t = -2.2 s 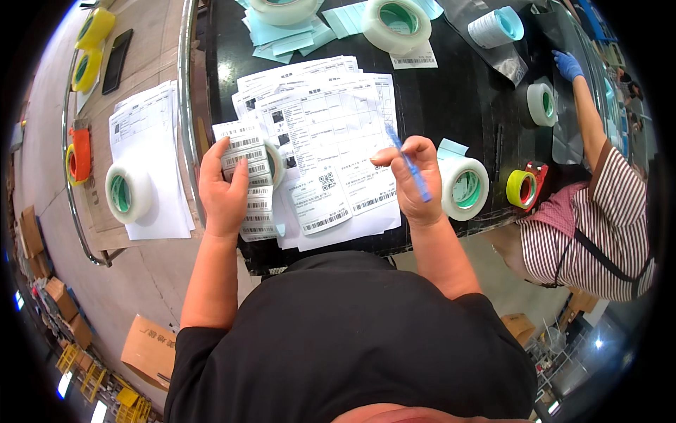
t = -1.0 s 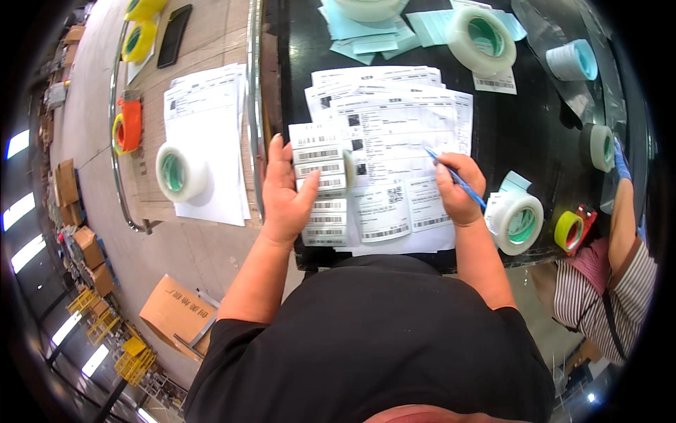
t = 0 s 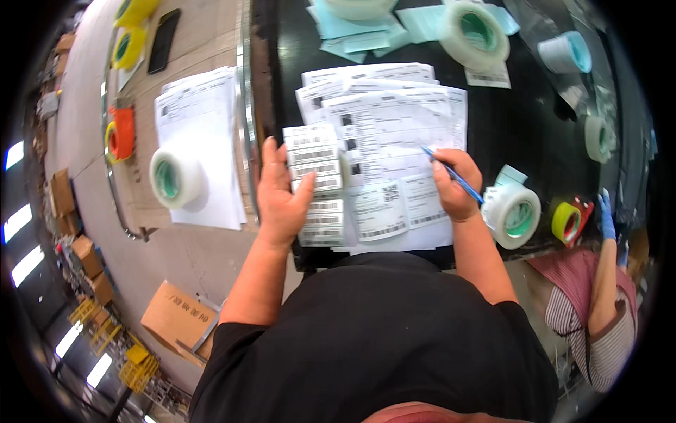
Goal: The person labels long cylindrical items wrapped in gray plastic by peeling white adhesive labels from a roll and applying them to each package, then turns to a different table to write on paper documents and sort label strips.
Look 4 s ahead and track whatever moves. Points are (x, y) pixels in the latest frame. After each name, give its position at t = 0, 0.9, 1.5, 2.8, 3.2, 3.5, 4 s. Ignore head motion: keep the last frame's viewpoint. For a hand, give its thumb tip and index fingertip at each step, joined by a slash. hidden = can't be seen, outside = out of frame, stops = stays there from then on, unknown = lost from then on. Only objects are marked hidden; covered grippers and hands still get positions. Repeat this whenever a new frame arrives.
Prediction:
blue ballpoint pen: (453, 174) (416, 214) (440, 204) (451, 208) (461, 207) (474, 205) (463, 204)
right hand: (438, 166)/(437, 157) (407, 216)/(402, 198) (420, 210)/(424, 177) (436, 198)/(436, 192) (441, 197)/(444, 191) (454, 191)/(458, 186) (448, 192)/(449, 187)

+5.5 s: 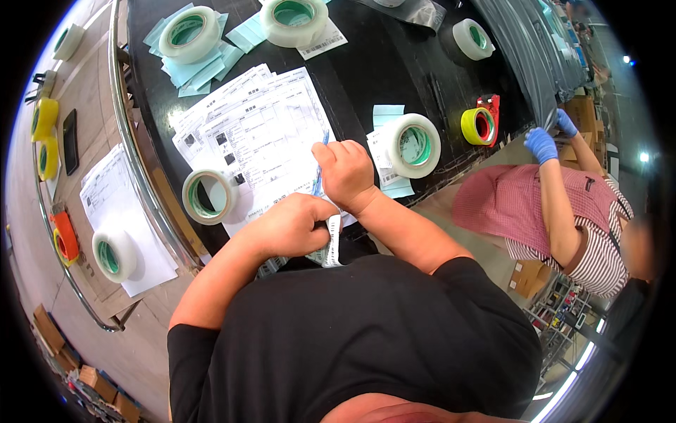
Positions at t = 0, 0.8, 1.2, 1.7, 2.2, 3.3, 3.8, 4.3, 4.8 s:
blue ballpoint pen: (321, 164) (318, 161) (316, 164) (363, 149) (349, 155) (356, 178) (369, 180) (357, 177) (357, 180)
strip of barcode labels: (331, 241) (336, 253) (336, 246) (201, 226) (222, 221) stops
left hand: (323, 233)/(333, 230) (318, 243)/(332, 238) (316, 238)/(323, 235) (189, 197)/(195, 182) (205, 196)/(211, 188) (203, 194)/(209, 187) unknown
right hand: (324, 161)/(317, 149) (321, 151)/(316, 142) (317, 156)/(315, 151) (338, 153)/(334, 149) (330, 155)/(326, 150) (339, 176)/(336, 171) (348, 176)/(346, 171) (338, 177)/(337, 170) (338, 179)/(338, 174)

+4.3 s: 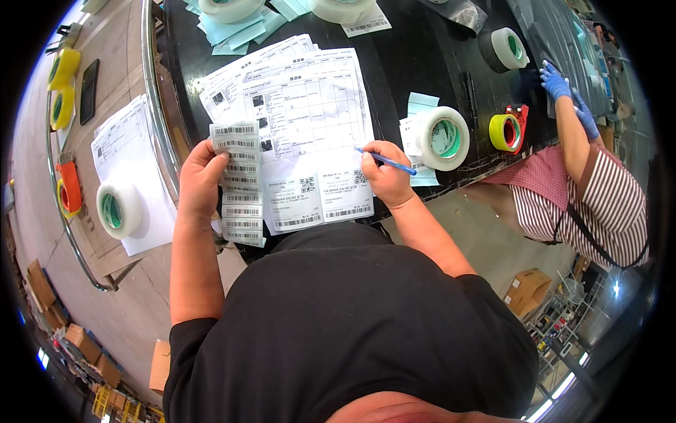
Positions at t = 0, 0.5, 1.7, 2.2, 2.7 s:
blue ballpoint pen: (386, 161) (386, 163) hidden (356, 109) (355, 108)
strip of barcode labels: (241, 184) (240, 183) (251, 176) (251, 206) (262, 199)
printed form with shipping labels: (312, 144) (312, 144) (309, 140) (312, 123) (311, 113)
left hand: (224, 154)/(231, 147) (225, 154)/(231, 145) (225, 153)/(231, 137) (237, 200)/(243, 192) (243, 195)/(244, 184)
right hand: (367, 157)/(366, 151) (367, 160)/(367, 154) (348, 131)/(332, 112) (336, 155)/(351, 106) (333, 148)/(362, 107)

